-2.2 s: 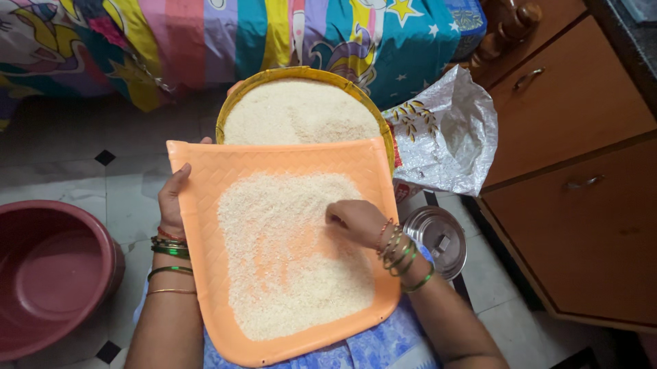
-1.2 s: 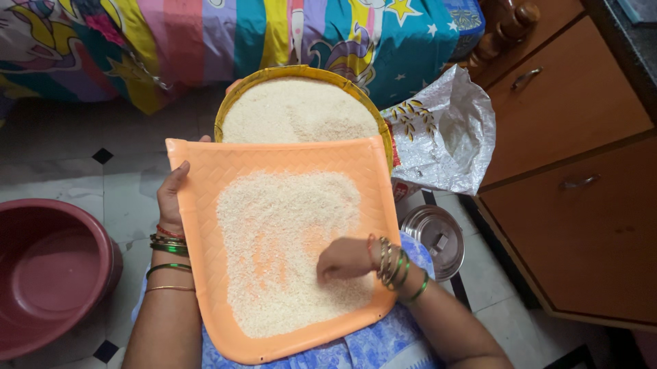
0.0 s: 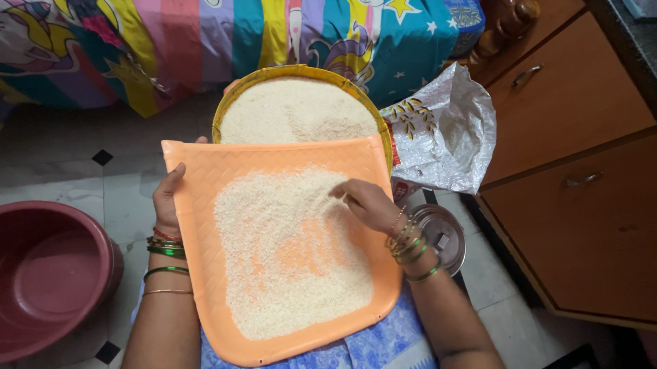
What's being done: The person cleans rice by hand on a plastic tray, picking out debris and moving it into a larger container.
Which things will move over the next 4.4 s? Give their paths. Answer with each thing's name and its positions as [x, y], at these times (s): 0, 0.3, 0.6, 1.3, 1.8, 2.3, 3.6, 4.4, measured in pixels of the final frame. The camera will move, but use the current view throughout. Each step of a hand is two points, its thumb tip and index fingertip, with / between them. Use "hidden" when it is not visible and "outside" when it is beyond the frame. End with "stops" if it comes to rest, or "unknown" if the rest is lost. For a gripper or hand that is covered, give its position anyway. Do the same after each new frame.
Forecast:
left hand: [181, 166]/[203, 142] [182, 166]/[204, 143] [182, 165]/[204, 142] [186, 167]/[207, 145] [181, 167]/[196, 145] [181, 164]/[196, 145] [181, 165]/[205, 156] [180, 166]/[202, 155]
right hand: [346, 200]/[335, 194] [348, 216]/[338, 215] [340, 205]/[321, 196] [341, 219]/[328, 217] [343, 254]/[338, 252] [364, 260]/[363, 258] [316, 251]/[296, 241] [331, 227]/[322, 217]

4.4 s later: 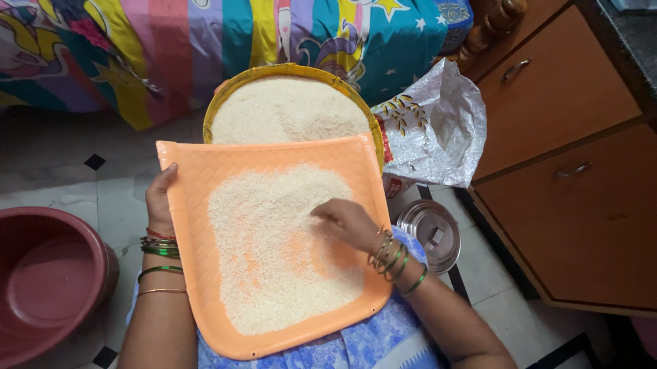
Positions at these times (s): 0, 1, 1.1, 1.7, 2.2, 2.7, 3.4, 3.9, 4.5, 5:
left hand: [173, 167]/[195, 156] [174, 166]/[196, 158] [173, 167]/[195, 158] [173, 167]/[194, 157] [177, 180]/[188, 172] [175, 182]/[193, 167] [180, 182]/[203, 165] [179, 180]/[194, 170] stops
right hand: [324, 225]/[316, 215] [307, 244]/[303, 240] [308, 240]/[306, 236] [303, 249]/[301, 243] [353, 192]/[358, 192] [399, 197]/[399, 196] [268, 302]/[265, 302] [318, 213]/[308, 194] [292, 238]/[289, 235] [267, 252]/[265, 249]

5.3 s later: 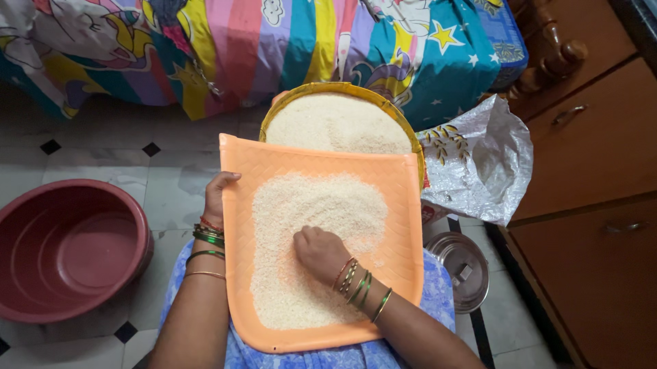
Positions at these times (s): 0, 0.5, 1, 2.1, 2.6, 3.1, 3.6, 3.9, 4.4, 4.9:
right hand: [305, 249]/[304, 244] [319, 231]/[322, 235] [309, 241]/[309, 238] [304, 222]/[297, 200] [313, 319]/[305, 320] [358, 231]/[347, 219] [345, 232]/[343, 227] [328, 252]/[316, 245] [320, 252]/[319, 246] [316, 251]/[318, 246]

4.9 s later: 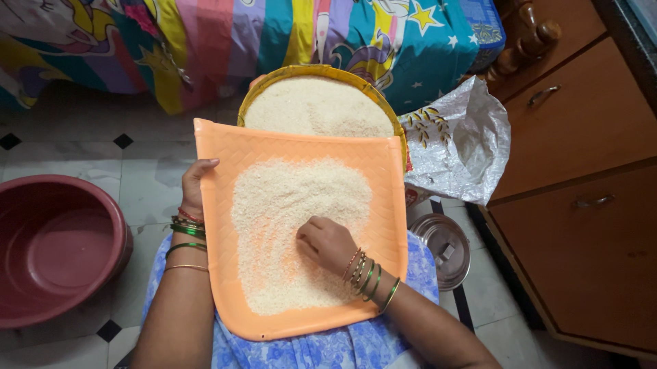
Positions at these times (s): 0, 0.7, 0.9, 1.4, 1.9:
right hand: [300, 241]/[303, 237] [303, 245]/[298, 242] [305, 244]/[301, 237] [381, 197]/[390, 192] [331, 220]/[319, 210]

